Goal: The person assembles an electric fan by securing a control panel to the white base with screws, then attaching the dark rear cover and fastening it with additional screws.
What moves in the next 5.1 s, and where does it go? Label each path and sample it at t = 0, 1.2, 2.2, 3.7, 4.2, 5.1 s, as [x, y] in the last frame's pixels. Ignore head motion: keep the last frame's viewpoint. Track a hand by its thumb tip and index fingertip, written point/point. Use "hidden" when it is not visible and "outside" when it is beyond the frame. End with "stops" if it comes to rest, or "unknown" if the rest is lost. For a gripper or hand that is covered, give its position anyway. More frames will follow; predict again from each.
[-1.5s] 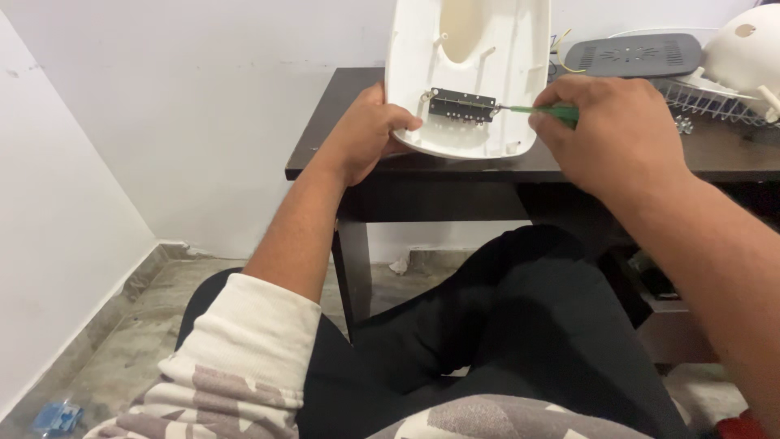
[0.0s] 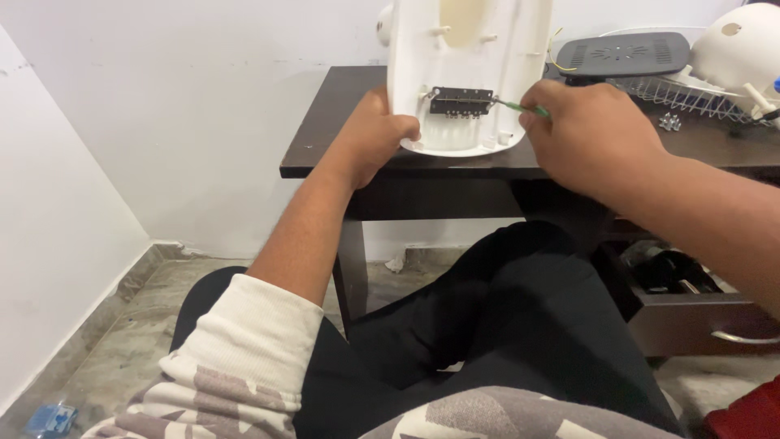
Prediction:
white plastic fan base with switch panel: [468, 69] [464, 76] [453, 70] [446, 67] stops
green-handled screwdriver: [526, 109] [513, 107] [566, 104] [569, 132] stops
left hand: [415, 131]/[422, 99] [414, 135]/[425, 101] [413, 125]/[419, 102] [414, 92]/[412, 89] [408, 97]/[402, 92] [403, 99]/[402, 90]
right hand: [526, 116]/[534, 111] [524, 107]/[514, 121] [571, 112]/[573, 100] [691, 123]/[694, 125] [680, 127]/[690, 130] [708, 94]/[713, 88]

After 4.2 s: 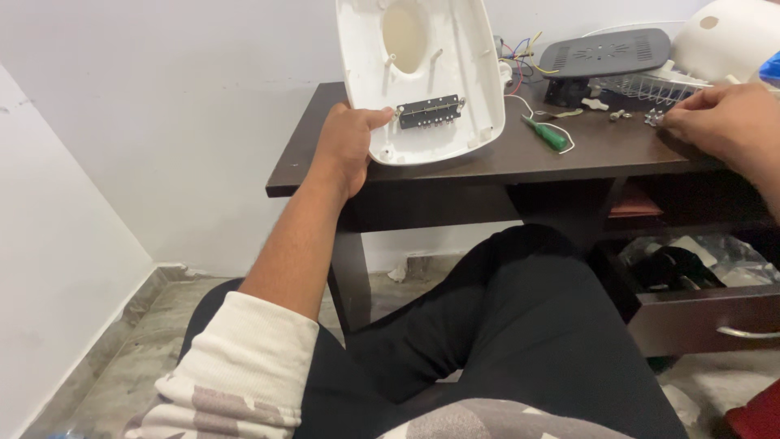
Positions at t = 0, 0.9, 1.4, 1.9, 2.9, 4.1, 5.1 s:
white plastic fan base with switch panel: [420, 76] [425, 77] [433, 63] [433, 72] stops
small metal screw: hidden hidden [417, 101] [406, 112] stops
left hand: [389, 110]/[385, 105] [386, 111]/[386, 103] [395, 110]/[393, 104] [396, 118]/[402, 102] [402, 122]/[409, 107] [400, 128]/[409, 106] [401, 130]/[411, 106]
right hand: [666, 120]/[677, 123] [689, 87]/[695, 81] [423, 96]/[423, 95] [414, 109]/[416, 112] [417, 117]/[421, 113] stops

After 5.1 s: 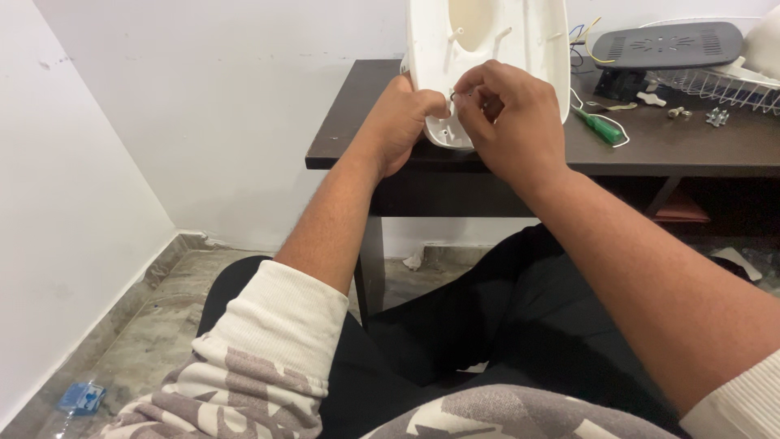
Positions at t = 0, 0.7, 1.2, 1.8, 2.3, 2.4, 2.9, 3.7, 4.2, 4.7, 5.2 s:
green-handled screwdriver: [601, 126] [586, 119] [646, 31] [522, 75] [512, 83] [507, 87] [527, 92] [513, 101] [515, 103] [519, 112] [509, 121]
left hand: [443, 110]/[453, 86] [452, 104]/[447, 81] [455, 94]/[445, 81] [447, 101]/[446, 84] [450, 101]/[446, 83] [450, 104]/[449, 85] [454, 107]/[449, 88] [447, 110]/[442, 72] [445, 112]/[445, 68] [445, 111]/[446, 60] [444, 111]/[452, 58]
right hand: [458, 97]/[465, 94] [604, 112]/[612, 112] [653, 39]/[664, 38] [528, 80]/[539, 67] [520, 77]/[536, 74] [523, 76]/[542, 90] [527, 102]/[538, 87] [520, 94]/[544, 108] [515, 102]/[537, 107] [509, 115]/[522, 112] [506, 132]/[526, 129]

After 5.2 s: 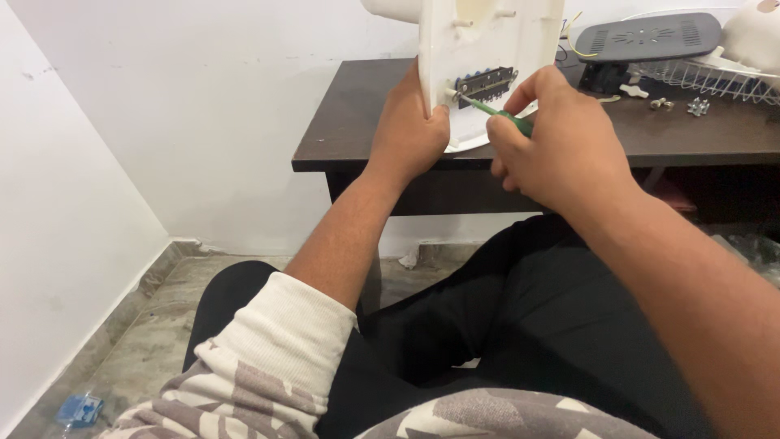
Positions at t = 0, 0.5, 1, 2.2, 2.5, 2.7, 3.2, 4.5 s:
white plastic fan base with switch panel: [483, 56] [490, 55] [489, 41] [489, 45] [486, 44] [485, 45] [493, 48] [472, 60]
green-handled screwdriver: [500, 115] [501, 110] [509, 94] [502, 106] [504, 102] [488, 101] [490, 105] [601, 68]
left hand: [435, 107]/[441, 52] [439, 106]/[442, 52] [436, 105]/[444, 54] [437, 106]/[443, 56] [440, 107]/[443, 55] [443, 107]/[448, 58] [439, 105]/[447, 53] [437, 107]/[438, 89]
right hand: [498, 126]/[517, 122] [510, 98]/[523, 114] [503, 99]/[519, 93] [511, 91]/[492, 120] [498, 107]/[505, 107] [499, 109]/[505, 116] [497, 107]/[481, 121] [606, 88]/[611, 79]

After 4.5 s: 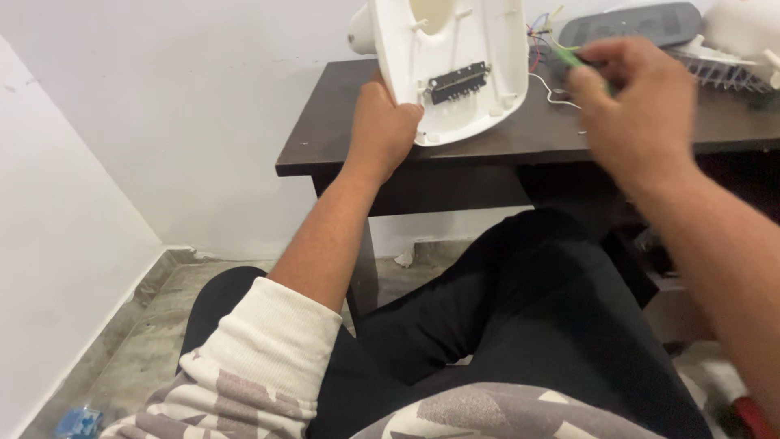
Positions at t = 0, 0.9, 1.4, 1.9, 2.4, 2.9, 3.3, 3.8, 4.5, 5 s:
white plastic fan base with switch panel: [448, 59] [450, 52] [451, 48] [457, 45] [467, 49] [459, 46] [459, 46] [462, 49] [455, 50] [451, 49]
green-handled screwdriver: [574, 62] [485, 88] [467, 91] [474, 91] [477, 87] [464, 94] [472, 102] [469, 99] [476, 96] [489, 96]
left hand: [416, 106]/[417, 89] [436, 99]/[426, 82] [432, 100]/[419, 72] [422, 102]/[410, 62] [422, 104]/[419, 58] [422, 103]/[417, 57] [421, 105]/[415, 59] stops
right hand: [580, 82]/[585, 73] [476, 86]/[488, 85] [470, 84]/[476, 100] [473, 99]/[470, 84] [485, 77]/[486, 94] [475, 105]/[473, 94] [484, 91]/[476, 128] [475, 88]/[486, 106] [472, 84]/[486, 93] [473, 96]/[487, 93]

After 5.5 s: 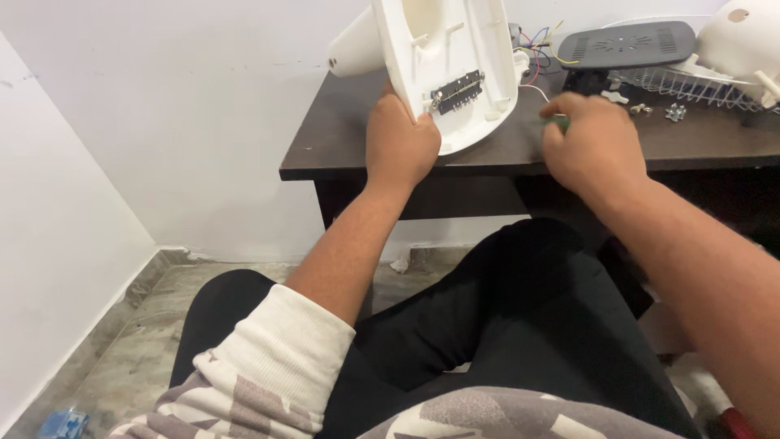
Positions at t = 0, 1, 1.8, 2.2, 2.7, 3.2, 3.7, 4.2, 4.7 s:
white plastic fan base with switch panel: [441, 61] [430, 52] [431, 51] [439, 53] [447, 48] [449, 45] [450, 42] [452, 43] [439, 50]
left hand: [421, 112]/[413, 81] [426, 109]/[417, 88] [428, 110]/[417, 89] [429, 109]/[425, 99] [433, 109]/[438, 89] [429, 118]/[434, 94] [432, 111]/[436, 96] [430, 117]/[437, 103] [441, 123]/[427, 87]
right hand: [551, 122]/[547, 105] [437, 99]/[450, 99] [440, 104]/[449, 99] [436, 101]/[451, 96] [441, 96]/[452, 96] [440, 97]/[454, 93] [438, 105]/[447, 93] [444, 96]/[453, 91] [509, 75]/[509, 61]

